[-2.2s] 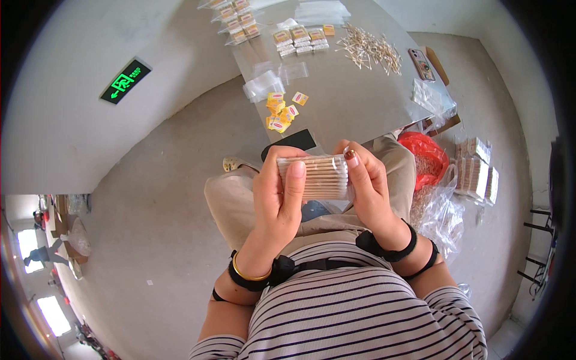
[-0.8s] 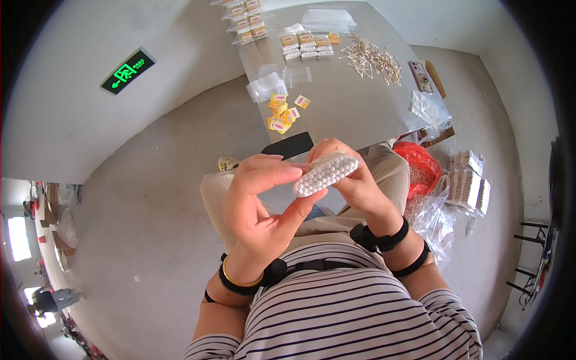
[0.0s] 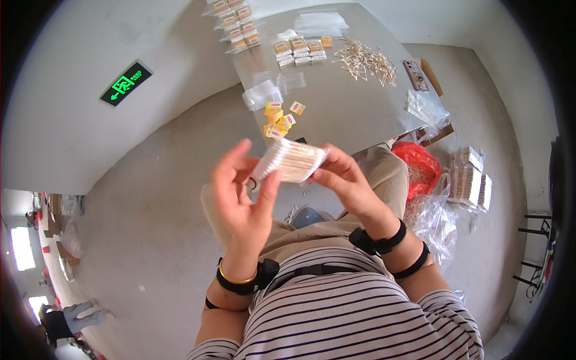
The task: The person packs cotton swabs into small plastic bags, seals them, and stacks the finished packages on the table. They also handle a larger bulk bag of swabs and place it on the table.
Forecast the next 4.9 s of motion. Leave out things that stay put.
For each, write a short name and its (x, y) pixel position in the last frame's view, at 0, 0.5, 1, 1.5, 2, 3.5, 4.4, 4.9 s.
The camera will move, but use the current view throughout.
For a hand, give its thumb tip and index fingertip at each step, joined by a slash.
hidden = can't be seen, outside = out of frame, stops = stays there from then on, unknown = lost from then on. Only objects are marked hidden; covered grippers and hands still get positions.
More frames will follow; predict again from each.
small clear packet of cotton swabs: (290, 162) (301, 146) (310, 132) (306, 132) (301, 132) (288, 127) (268, 181) (224, 187)
left hand: (280, 176)/(250, 146) (300, 152)/(294, 142) (302, 143)/(301, 144) (303, 147)/(299, 150) (303, 153)/(300, 157) (279, 140)/(274, 132) (288, 210)/(276, 239) (194, 217)/(201, 237)
right hand: (313, 173)/(310, 167) (319, 151)/(320, 145) (319, 140)/(319, 138) (313, 149)/(315, 148) (309, 155)/(314, 154) (316, 130)/(314, 128) (243, 166)/(233, 151) (257, 163)/(251, 162)

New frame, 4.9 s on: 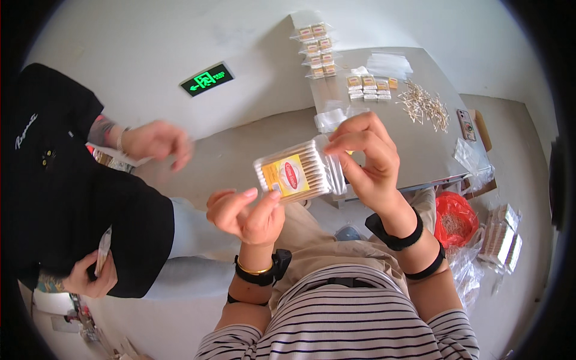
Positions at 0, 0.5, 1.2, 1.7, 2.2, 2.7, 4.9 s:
small clear packet of cotton swabs: (297, 172) (277, 163) (68, 56) (68, 56) (68, 56) (289, 182) (378, 199)
left hand: (269, 185)/(274, 196) (253, 177)/(243, 178) (343, 228)/(339, 211) (345, 225)/(340, 198) (331, 185)/(335, 165) (287, 196)/(290, 184) (364, 212)/(370, 194)
right hand: (332, 152)/(330, 148) (325, 152)/(321, 146) (352, 207)/(355, 194) (365, 220)/(374, 189) (367, 220)/(376, 188) (368, 210)/(376, 188) (360, 214)/(361, 195)

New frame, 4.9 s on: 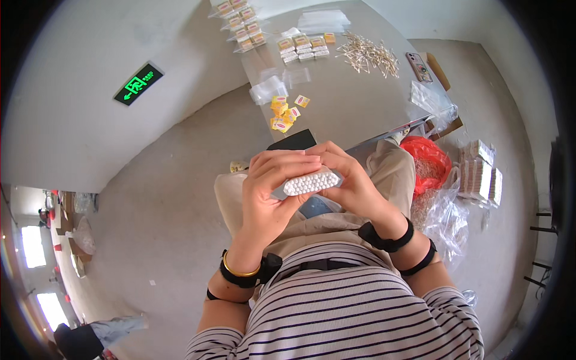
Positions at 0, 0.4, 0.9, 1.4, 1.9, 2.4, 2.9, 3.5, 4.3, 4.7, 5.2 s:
small clear packet of cotton swabs: (311, 182) (318, 202) (305, 167) (317, 104) (333, 46) (315, 39) stops
left hand: (314, 186)/(315, 166) (318, 199)/(320, 180) (312, 182)/(308, 159) (304, 132)/(293, 117) (300, 127)/(300, 123) (291, 138)/(293, 136) (292, 137)/(295, 137) (303, 142)/(303, 138) (312, 193)/(310, 156) (308, 183)/(304, 150) (310, 173)/(306, 144)
right hand: (312, 189)/(307, 167) (308, 186)/(306, 177) (309, 179)/(306, 172) (322, 114)/(315, 110) (332, 55)/(337, 56) (314, 47)/(319, 40) (326, 47)/(325, 41) (346, 116)/(347, 106) (360, 155)/(364, 141) (363, 155)/(363, 152) (405, 136)/(399, 135)

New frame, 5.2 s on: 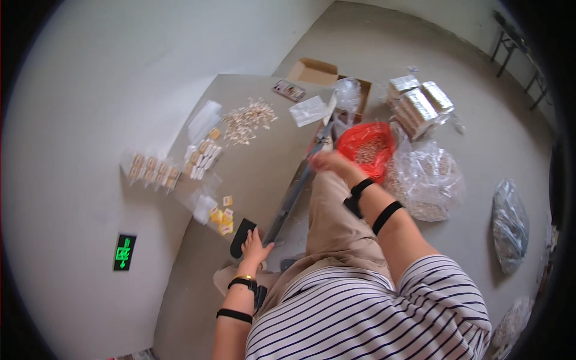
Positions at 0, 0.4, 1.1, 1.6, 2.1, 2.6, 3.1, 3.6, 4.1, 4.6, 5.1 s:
large clear bag of swab packets: (417, 109) (417, 109) (417, 109) (415, 107) (377, 85) (268, 200) (227, 238) (226, 233) (230, 230) (241, 233) (241, 223)
left hand: (273, 244)/(256, 226) (294, 192)/(286, 185) (293, 173)/(285, 174) (295, 173)/(288, 173) (303, 170)/(296, 172) (248, 195)/(260, 193) (234, 229)/(234, 239) (235, 234)/(237, 239) (234, 233)/(237, 237) (226, 232)/(234, 236) (223, 229)/(230, 238)
right hand: (314, 159)/(310, 162) (387, 136)/(384, 137) (422, 138)/(420, 139) (428, 122)/(426, 123) (407, 92)/(404, 93) (282, 187)/(286, 192) (250, 247)/(251, 245) (243, 246)/(249, 237) (243, 241)/(244, 236) (248, 217)/(250, 221) (261, 199)/(265, 200)

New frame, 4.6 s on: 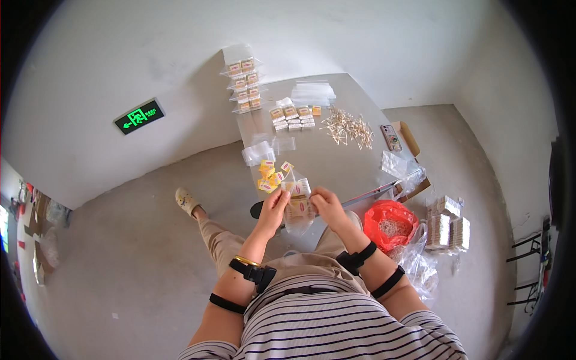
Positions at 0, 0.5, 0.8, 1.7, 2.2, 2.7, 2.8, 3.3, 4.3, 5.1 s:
large clear bag of swab packets: (298, 203) (305, 196) (310, 192) (316, 199) (331, 189) (345, 193) (345, 203) (327, 186) (315, 185) (346, 215)
left hand: (286, 191)/(288, 200) (291, 187)/(286, 198) (315, 191)/(311, 200) (291, 206)/(287, 213) (297, 206)/(284, 186) (300, 217)/(293, 170) (298, 222)/(296, 177) (292, 200)/(278, 172) (277, 192)/(267, 173) (304, 222)/(307, 221)
right hand: (312, 197)/(309, 200) (332, 193)/(333, 196) (327, 191)/(333, 182) (351, 198)/(349, 187) (373, 187)/(361, 178) (388, 183)/(377, 173) (392, 180)/(385, 170) (370, 178)/(361, 173) (365, 180)/(353, 173) (410, 176)/(396, 167)

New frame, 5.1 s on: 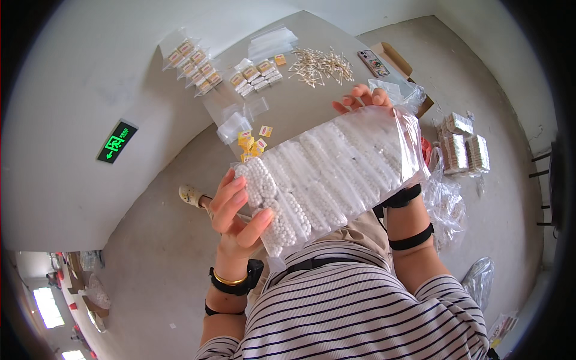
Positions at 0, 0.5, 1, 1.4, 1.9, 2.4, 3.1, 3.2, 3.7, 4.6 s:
large clear bag of swab packets: (329, 178) (284, 126) (275, 113) (288, 93) (282, 100) (279, 104) (287, 98) (286, 97) (268, 120) (284, 135)
small clear packet of cotton swabs: hidden hidden hidden (316, 123) (309, 132) (304, 129) (310, 126) (313, 124) (314, 125) (336, 122)
left hand: (275, 206)/(269, 212) (255, 135)/(230, 119) (268, 99)/(243, 96) (281, 80)/(253, 73) (276, 79)/(253, 76) (274, 87)/(263, 84) (276, 61)/(268, 58) (270, 55)/(262, 51) (230, 116)/(241, 117) (254, 145)/(266, 140)
right hand: (398, 112)/(374, 105) (334, 105)/(312, 104) (320, 114)/(298, 118) (332, 109)/(319, 111) (308, 130)/(314, 118) (298, 131)/(304, 122) (295, 131)/(318, 110) (299, 131)/(322, 110) (305, 137)/(318, 110) (331, 127)/(341, 109)

